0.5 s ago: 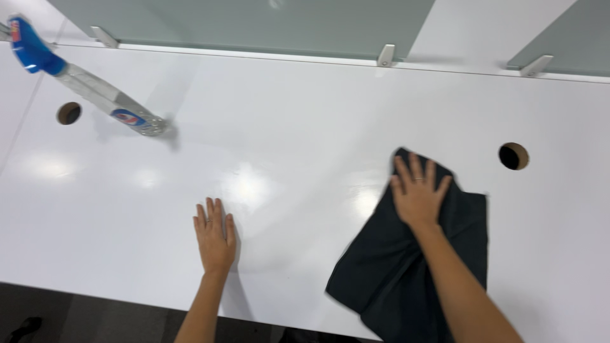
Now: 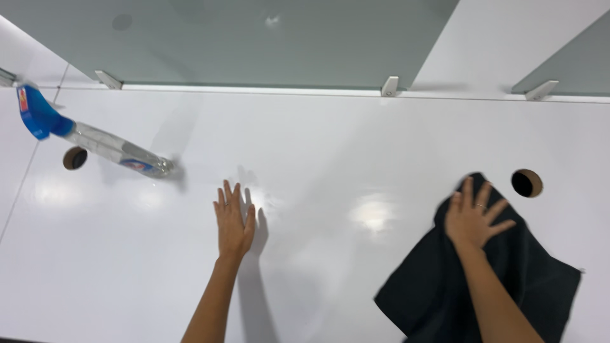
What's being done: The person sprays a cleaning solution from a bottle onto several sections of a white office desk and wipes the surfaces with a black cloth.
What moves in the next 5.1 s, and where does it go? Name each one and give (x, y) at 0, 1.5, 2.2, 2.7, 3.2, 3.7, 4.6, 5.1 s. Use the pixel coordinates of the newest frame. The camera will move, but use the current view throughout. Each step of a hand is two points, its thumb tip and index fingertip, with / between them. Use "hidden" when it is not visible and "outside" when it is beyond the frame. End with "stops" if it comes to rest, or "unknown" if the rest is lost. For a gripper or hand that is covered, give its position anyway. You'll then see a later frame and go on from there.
black cloth: (477, 272) (446, 229) (396, 190) (377, 221) outside stops
clear spray bottle with blue nozzle: (100, 143) (100, 143) (100, 143) (100, 143) (100, 143) (240, 261) outside outside
left hand: (253, 206)/(236, 184) (283, 184)/(269, 161) (368, 158)/(342, 132) (337, 204)/(312, 185) (246, 220)/(171, 245) (262, 229)/(215, 226) outside outside/(608, 270)
right hand: (452, 195)/(468, 179) (441, 151)/(468, 142) (428, 175)/(438, 161) (405, 258)/(410, 232) (415, 272)/(411, 238) (516, 326)/(524, 257) outside outside

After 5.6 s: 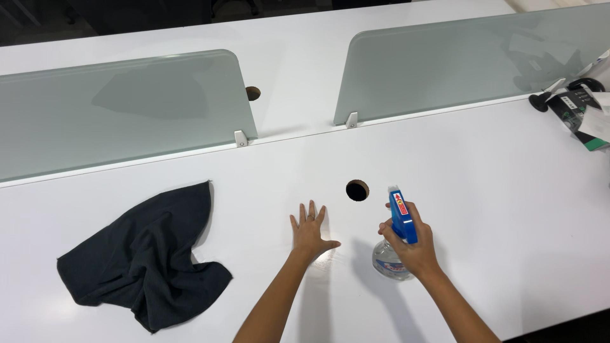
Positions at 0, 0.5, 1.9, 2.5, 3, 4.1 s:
clear spray bottle with blue nozzle: (397, 238) (394, 235) outside outside outside (166, 253)
left hand: (339, 248)/(323, 206) (338, 252)/(325, 209) (341, 245)/(329, 211) (345, 243)/(334, 214) (362, 244)/(345, 209) (200, 239)/(170, 236)
right hand: (380, 225)/(387, 207) (375, 204)/(373, 199) (435, 332)/(431, 326) outside (471, 292)/(462, 272) (257, 248)/(272, 195)

